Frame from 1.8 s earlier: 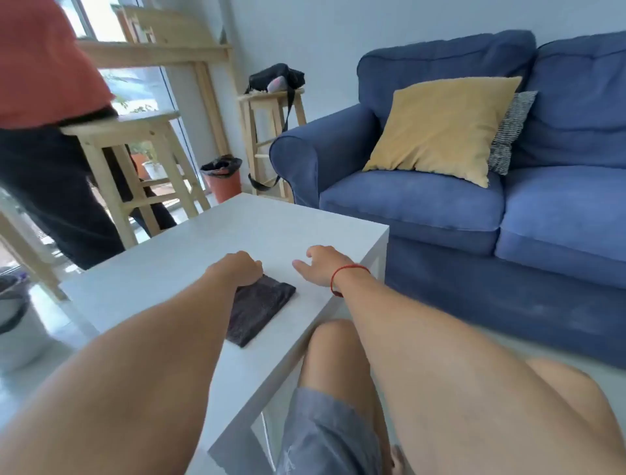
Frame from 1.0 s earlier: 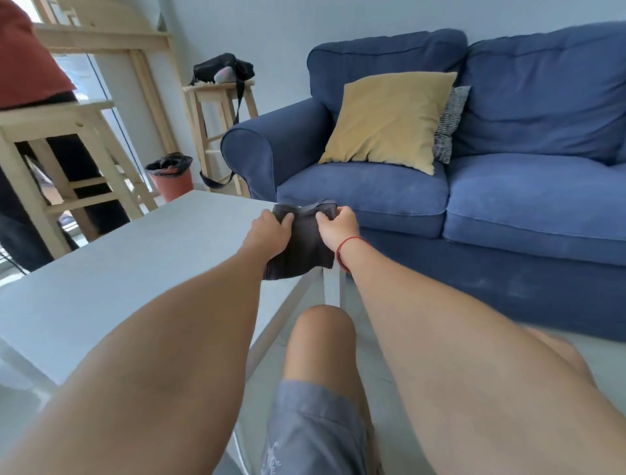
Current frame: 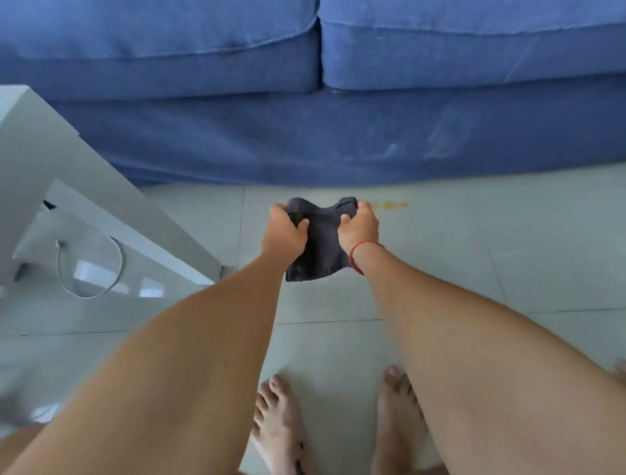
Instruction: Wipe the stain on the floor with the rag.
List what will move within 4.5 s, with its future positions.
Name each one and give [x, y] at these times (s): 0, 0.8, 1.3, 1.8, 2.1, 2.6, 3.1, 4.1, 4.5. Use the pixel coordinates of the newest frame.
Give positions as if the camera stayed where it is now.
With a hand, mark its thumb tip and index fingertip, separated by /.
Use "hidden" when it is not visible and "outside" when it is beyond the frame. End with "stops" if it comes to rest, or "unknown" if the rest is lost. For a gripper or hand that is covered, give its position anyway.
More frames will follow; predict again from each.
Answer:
dark gray folded rag: [321, 238] [322, 243] [314, 228] [334, 232] [309, 225] [328, 237] [302, 239] [349, 243] [391, 228]
left hand: [304, 219]/[287, 214] [272, 224]/[260, 208] [271, 224]/[260, 207] [270, 224]/[260, 209] [269, 224]/[261, 208] [261, 228]/[253, 212] [259, 229]/[254, 211] [287, 221]/[280, 200] [317, 222]/[311, 204]
right hand: [349, 215]/[353, 210] [303, 241]/[304, 225] [286, 230]/[294, 211] [311, 228]/[315, 210] [285, 227]/[287, 210] [306, 237]/[306, 221] [282, 246]/[278, 229] [332, 247]/[331, 229] [370, 221]/[378, 203]

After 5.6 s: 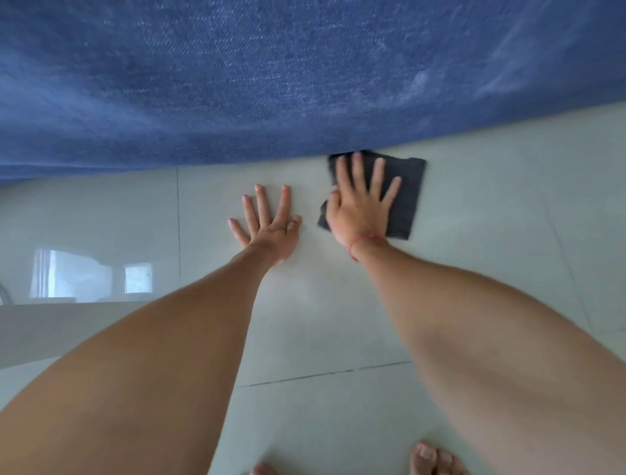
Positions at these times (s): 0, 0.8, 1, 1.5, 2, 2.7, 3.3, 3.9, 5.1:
dark gray folded rag: [373, 194] [375, 200] [321, 208] [419, 233] [289, 235] [295, 225] [372, 232] [264, 222] [321, 226]
left hand: [294, 215]/[286, 186] [259, 214]/[247, 188] [255, 215]/[247, 188] [229, 242]/[210, 216] [223, 241]/[208, 215] [201, 252]/[185, 226] [198, 253]/[185, 225] [195, 255]/[186, 226] [261, 227]/[254, 207]
right hand: [337, 193]/[343, 165] [338, 191]/[349, 163] [286, 215]/[287, 187] [390, 229]/[399, 199] [259, 250]/[256, 223] [258, 233]/[262, 203] [341, 234]/[349, 206] [240, 236]/[230, 210] [298, 224]/[300, 195]

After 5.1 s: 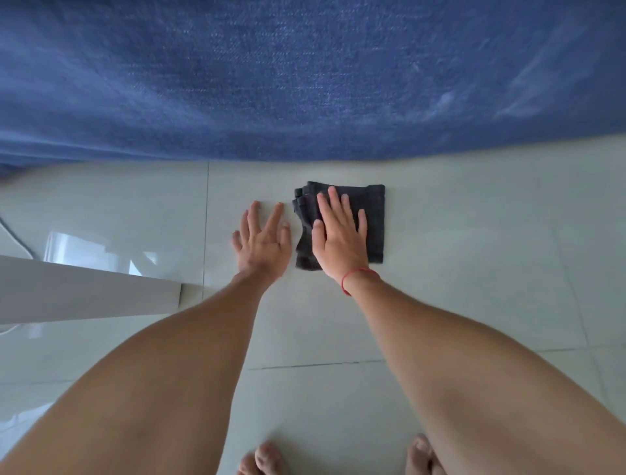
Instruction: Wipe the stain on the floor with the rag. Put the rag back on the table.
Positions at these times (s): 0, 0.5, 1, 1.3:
dark gray folded rag: [339, 225] [338, 227] [338, 308] [346, 251]
left hand: [284, 222]/[278, 203] [324, 219]/[298, 212] [315, 299]/[304, 292] [309, 235]/[300, 215]
right hand: [319, 222]/[322, 195] [355, 213]/[375, 214] [361, 290]/[373, 285] [391, 222]/[404, 201]

